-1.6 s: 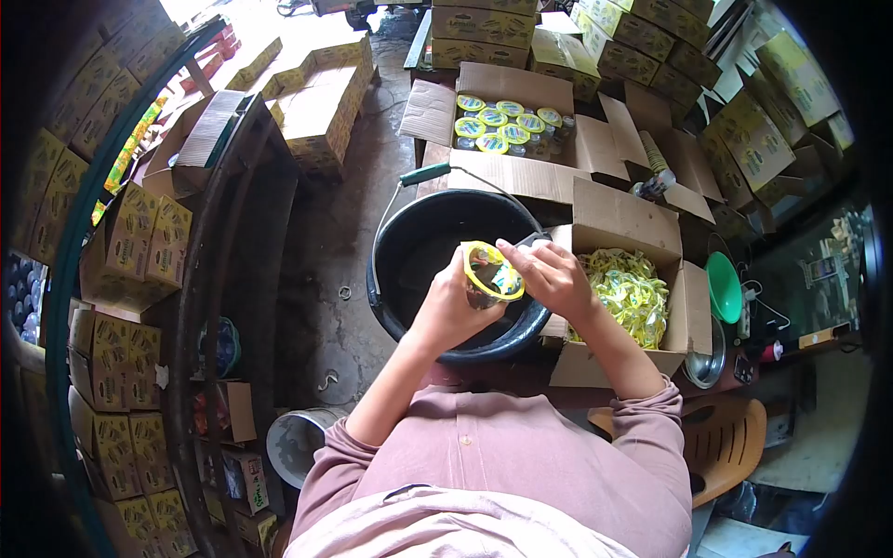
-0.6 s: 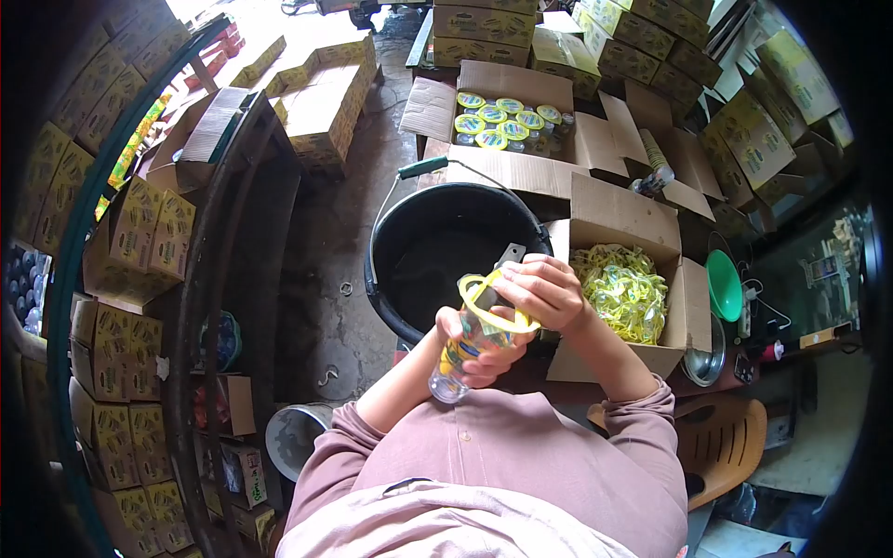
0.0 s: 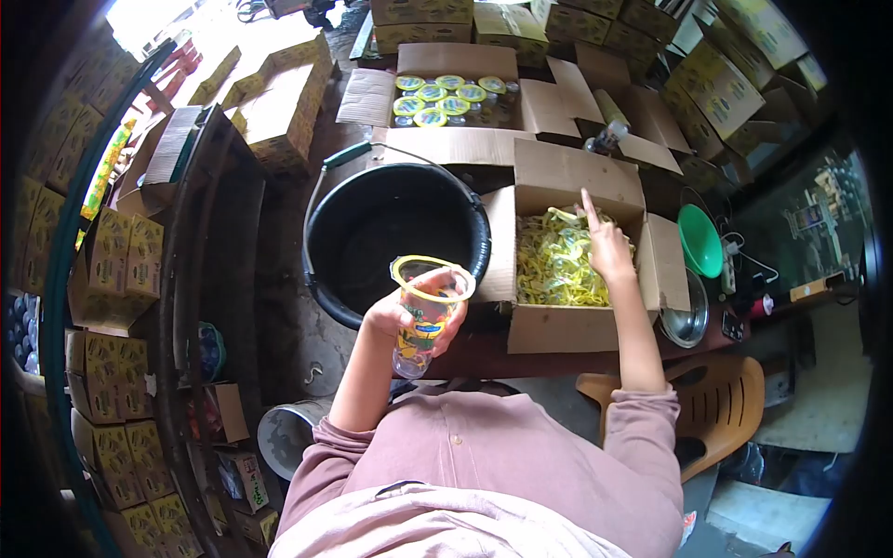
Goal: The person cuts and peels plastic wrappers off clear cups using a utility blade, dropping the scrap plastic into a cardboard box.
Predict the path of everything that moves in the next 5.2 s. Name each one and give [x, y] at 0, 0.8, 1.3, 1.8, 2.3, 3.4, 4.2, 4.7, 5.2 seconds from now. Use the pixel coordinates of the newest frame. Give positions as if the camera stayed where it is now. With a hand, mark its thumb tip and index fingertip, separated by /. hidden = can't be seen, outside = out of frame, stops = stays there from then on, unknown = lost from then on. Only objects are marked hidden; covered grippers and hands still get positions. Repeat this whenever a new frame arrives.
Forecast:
clear plastic cup with yellow rim: [424, 311] [559, 253] [560, 253] [561, 257] [567, 266] [570, 258] [579, 273] [582, 251] [575, 258]
metal utility blade: [503, 243] [610, 251] [604, 254] [603, 248] [606, 244] [608, 244] [612, 241] stops
left hand: [401, 324]/[466, 285] [570, 277]/[551, 223] [585, 276]/[564, 232] [580, 279]/[561, 231] [585, 293]/[574, 242] [589, 287]/[576, 233] [585, 311]/[591, 246] [587, 272]/[579, 222] [586, 289]/[580, 232]
right hand: [603, 243]/[589, 193] [604, 264]/[611, 254] [598, 268]/[611, 256] [597, 262]/[608, 249] [601, 263]/[612, 245] [602, 265]/[614, 249] [608, 264]/[618, 245] [613, 262]/[625, 248] [609, 264]/[618, 247]

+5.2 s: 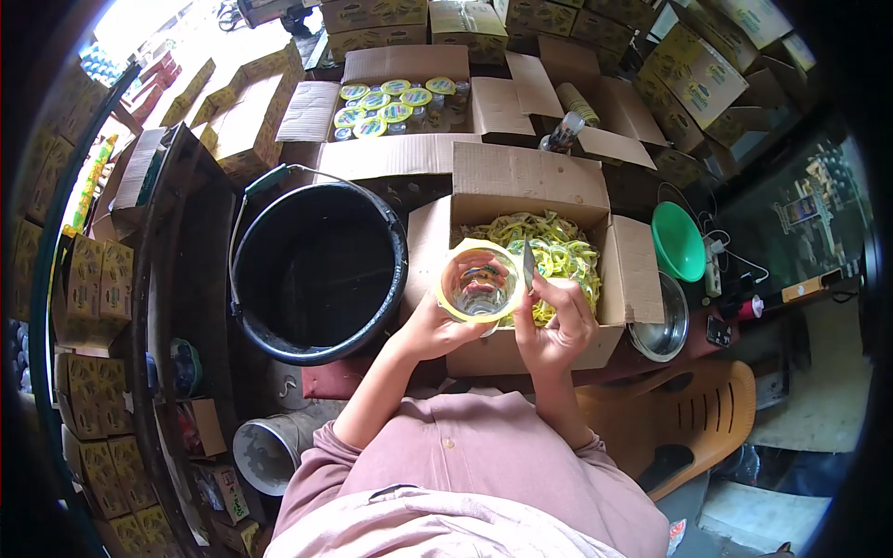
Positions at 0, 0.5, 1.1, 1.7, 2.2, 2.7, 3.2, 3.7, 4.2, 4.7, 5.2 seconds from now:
clear plastic cup with yellow rim: [481, 286] [481, 300] [481, 298] [480, 288] [484, 289] [483, 301] [486, 307] [477, 299] [470, 297] [470, 300] [471, 307]
metal utility blade: [529, 265] [527, 275] [521, 272] [523, 280] [526, 289] [512, 299] [519, 292] [533, 289] [534, 295] [524, 307] [526, 300]
left hand: [496, 323]/[488, 254] [481, 338]/[498, 271] [490, 346]/[499, 270] [494, 335]/[486, 255] [489, 327]/[488, 264] [495, 333]/[491, 267] [495, 341]/[494, 276] [486, 339]/[486, 267] [484, 338]/[481, 260] [484, 345]/[482, 263] [481, 351]/[480, 267]
right hand: [523, 292]/[530, 272] [524, 299]/[529, 282] [525, 298]/[527, 279] [526, 300]/[530, 287] [532, 306]/[532, 296] [529, 310]/[526, 303] [535, 303]/[531, 294] [527, 311]/[536, 295] [524, 320]/[535, 303] [520, 324]/[529, 313] [525, 318]/[530, 306]

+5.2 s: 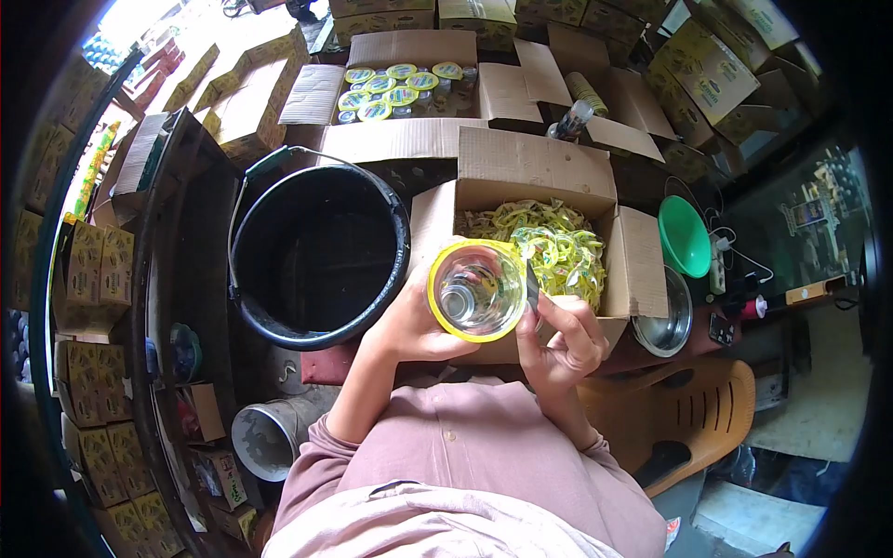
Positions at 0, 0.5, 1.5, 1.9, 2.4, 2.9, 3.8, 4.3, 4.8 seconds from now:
clear plastic cup with yellow rim: [474, 293] [474, 297] [481, 303] [479, 302] [479, 288] [482, 292] [487, 275] [491, 284] [487, 291]
metal utility blade: [532, 287] [515, 295] [514, 295] [529, 292] [540, 275] [542, 273] [544, 268] stops
left hand: [484, 340]/[484, 252] [484, 340]/[484, 261] [492, 339]/[491, 265] [490, 345]/[493, 268] [491, 342]/[491, 253] [503, 337]/[499, 258] [511, 320]/[494, 232] [508, 326]/[503, 244] [495, 346]/[505, 251]
right hand: [530, 306]/[536, 294] [528, 310]/[527, 302] [534, 306]/[529, 298] [534, 299]/[535, 287] [532, 298]/[542, 285] [532, 299]/[543, 280] [536, 290]/[545, 275] [541, 289]/[550, 271] unknown

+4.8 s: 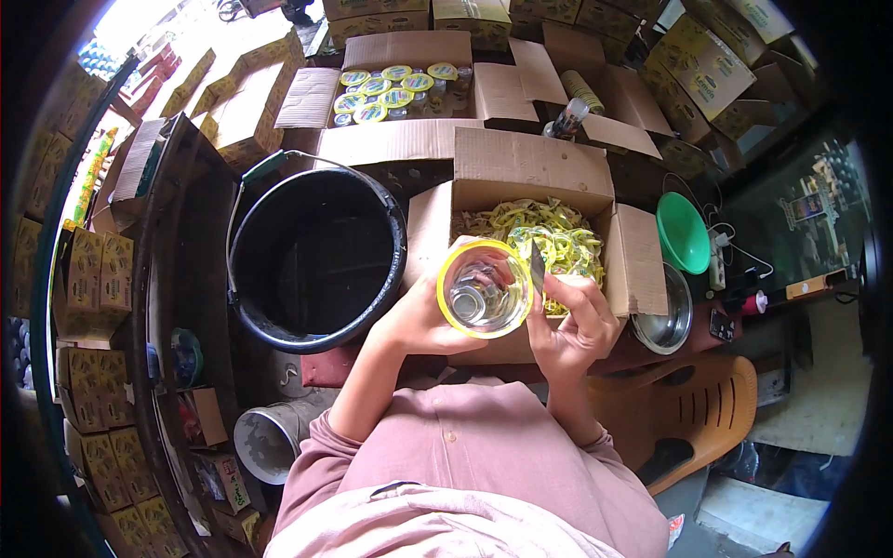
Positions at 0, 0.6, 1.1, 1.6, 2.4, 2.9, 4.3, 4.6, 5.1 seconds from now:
left hand: [492, 347]/[500, 251] [510, 342]/[503, 247] [511, 321]/[480, 241] [499, 329]/[488, 240] [507, 310]/[486, 237] [511, 320]/[506, 254] [505, 319]/[477, 232] [503, 328]/[490, 246] [497, 335]/[500, 261]

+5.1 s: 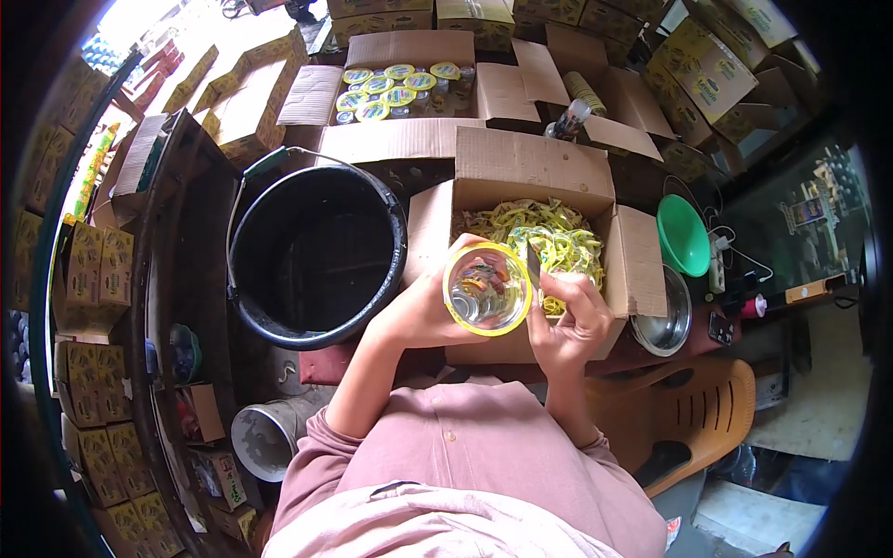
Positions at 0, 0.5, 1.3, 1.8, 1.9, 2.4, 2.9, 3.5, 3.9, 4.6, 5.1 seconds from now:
clear plastic cup with yellow rim: [486, 292] [474, 285] [479, 258] [489, 269] [489, 269] [499, 282] [489, 271] [484, 264] [479, 255] [359, 247] [376, 239]
metal utility blade: [533, 265] [550, 241] [613, 272] [545, 261] [545, 260] [544, 252] [627, 290] [626, 310] stops
left hand: [496, 333]/[500, 259] [486, 331]/[493, 249] [508, 298]/[485, 220] [513, 307]/[492, 222] [513, 307]/[491, 221] [515, 321]/[503, 231] [510, 309]/[490, 219] [510, 298]/[485, 218] [503, 281]/[478, 214] [316, 318]/[302, 284] [283, 294]/[261, 281]
right hand: [534, 291]/[538, 273] [537, 264]/[561, 227] [602, 283]/[613, 275] [540, 280]/[549, 272] [539, 281]/[550, 272] [541, 277]/[550, 265] [623, 291]/[647, 283] [623, 309]/[643, 305] [577, 282]/[605, 261] [388, 275]/[382, 237] [408, 264]/[420, 219]

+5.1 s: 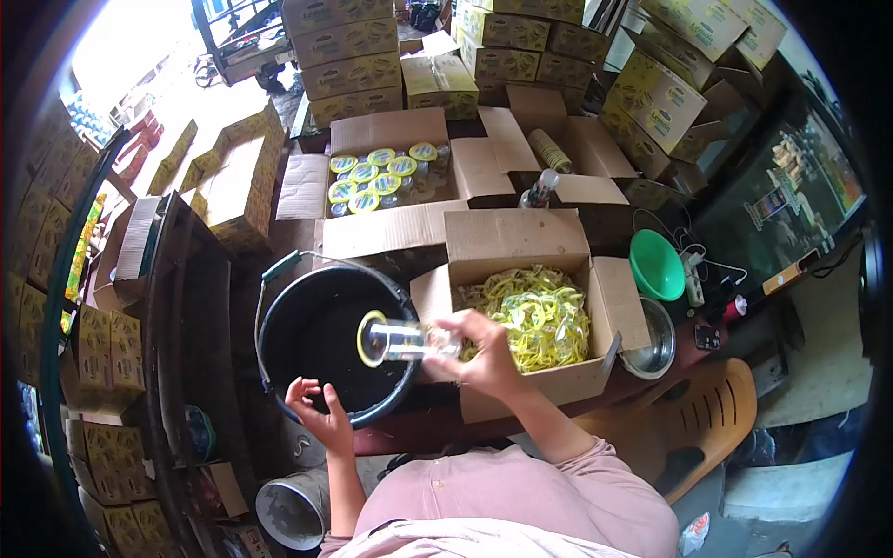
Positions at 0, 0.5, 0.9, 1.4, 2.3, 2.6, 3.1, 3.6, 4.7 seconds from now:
clear plastic cup with yellow rim: [406, 340] [562, 167] [546, 178] [543, 186] stops
clear plastic cup with yellow lemon lid: [442, 158] [442, 158] [442, 158] [442, 158] [442, 158] [441, 158] [437, 167] [447, 174] [332, 354]
left hand: [324, 387]/[302, 379] [316, 384]/[297, 380] [313, 382]/[296, 380] [312, 382]/[296, 380] [318, 380]/[305, 380] [319, 381]/[307, 381] [319, 380]/[307, 381] [321, 379]/[309, 378] [344, 350]/[311, 334]
right hand: [435, 358]/[439, 321] [560, 166]/[574, 141] [536, 180]/[552, 156] [525, 203]/[544, 179] [444, 162]/[441, 137] [449, 162]/[441, 151] [439, 173]/[436, 162] [458, 182]/[469, 170] [583, 365]/[592, 360]

